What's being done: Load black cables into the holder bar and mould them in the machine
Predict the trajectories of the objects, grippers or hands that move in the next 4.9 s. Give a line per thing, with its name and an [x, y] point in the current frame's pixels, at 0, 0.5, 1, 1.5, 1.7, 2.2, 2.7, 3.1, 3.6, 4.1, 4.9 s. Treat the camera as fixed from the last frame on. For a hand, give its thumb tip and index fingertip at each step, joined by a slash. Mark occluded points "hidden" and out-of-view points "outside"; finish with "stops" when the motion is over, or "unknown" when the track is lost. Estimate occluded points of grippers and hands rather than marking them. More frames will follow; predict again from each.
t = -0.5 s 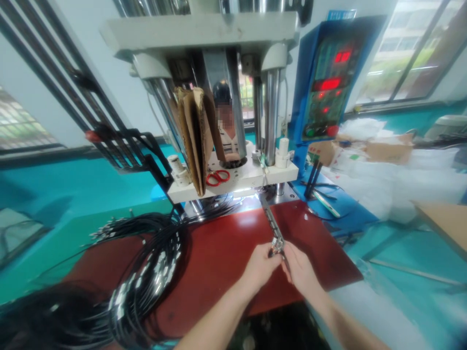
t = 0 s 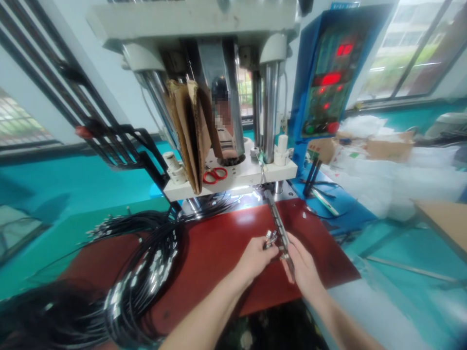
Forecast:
bunch of black cables: [266, 248] [265, 247] [265, 248] [254, 270] [255, 275] [254, 274] [253, 278] [251, 277] [249, 278] [249, 279] [243, 282]
metal holder bar: [280, 231] [280, 230] [277, 230] [275, 231] [274, 234] [271, 234] [274, 235] [272, 235] [267, 236] [267, 239] [263, 243]
left hand: [278, 249]/[274, 253] [279, 246]/[280, 248] [280, 245]/[280, 250] [270, 235]/[269, 242] [276, 243]/[270, 249] [267, 234]/[265, 240] [269, 237]/[268, 245] [267, 234]/[266, 243] [263, 231]/[259, 244] [261, 231]/[257, 244] [241, 240]/[241, 238]
right hand: [288, 242]/[281, 235] [287, 242]/[281, 232] [285, 242]/[278, 232] [284, 243]/[278, 234] [284, 243]/[277, 235] [281, 244]/[274, 235] [284, 245]/[278, 236] [281, 244]/[276, 235] [280, 247]/[275, 237] [278, 248]/[271, 238] [276, 250]/[270, 240]

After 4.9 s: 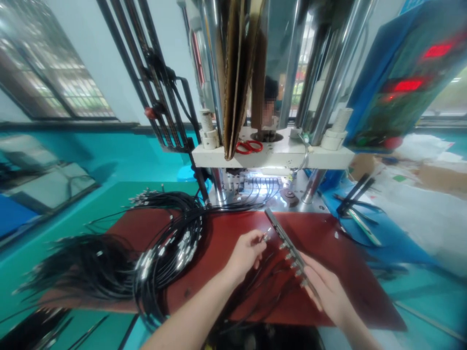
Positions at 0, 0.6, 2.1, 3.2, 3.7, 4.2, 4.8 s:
bunch of black cables: [261, 288] [266, 288] [265, 284] [266, 244] stops
metal holder bar: [292, 255] [297, 256] [287, 256] [259, 213] stops
metal holder bar: [261, 181] [261, 181] [261, 181] hidden hidden [262, 177] [280, 208]
bunch of black cables: [241, 205] [241, 205] [241, 205] [241, 206] [245, 204] [249, 204] [281, 244]
left hand: [268, 245]/[267, 242] [277, 243]/[270, 247] [272, 233]/[269, 240] [253, 214]/[248, 203] [254, 215]/[248, 202] [247, 216]/[247, 200] [292, 244]/[304, 246]

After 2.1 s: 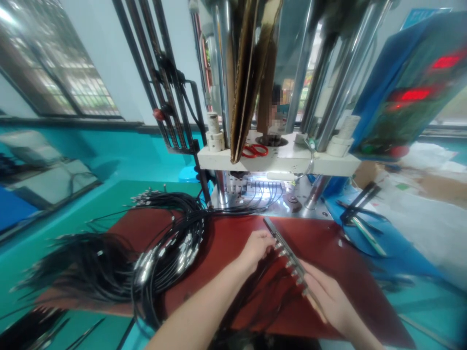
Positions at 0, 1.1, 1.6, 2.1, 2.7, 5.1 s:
bunch of black cables: [267, 292] [268, 250] stops
metal holder bar: [293, 264] [264, 219] stops
metal holder bar: [264, 184] hidden hidden [265, 181] [283, 214] hidden
bunch of black cables: [244, 209] [244, 209] [247, 207] [252, 208] [285, 251] [72, 322]
left hand: [275, 239]/[272, 245] [255, 219]/[250, 206] [257, 219]/[251, 206] [249, 220]/[250, 204] [297, 252]/[309, 254] [26, 227]/[4, 232]

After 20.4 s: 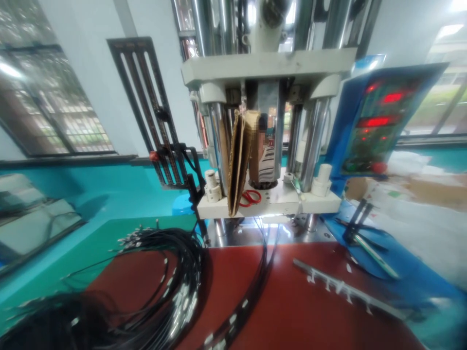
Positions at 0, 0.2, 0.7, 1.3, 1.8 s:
metal holder bar: [344, 288] [344, 288] [344, 288] [329, 283] [342, 294]
white plastic runner: [339, 288] [339, 288] [339, 288] [324, 282] [352, 263]
right hand: [353, 259]/[338, 234] [354, 249]/[342, 227] [367, 278]/[352, 259] [346, 290]/[339, 288] [385, 276]/[373, 278]

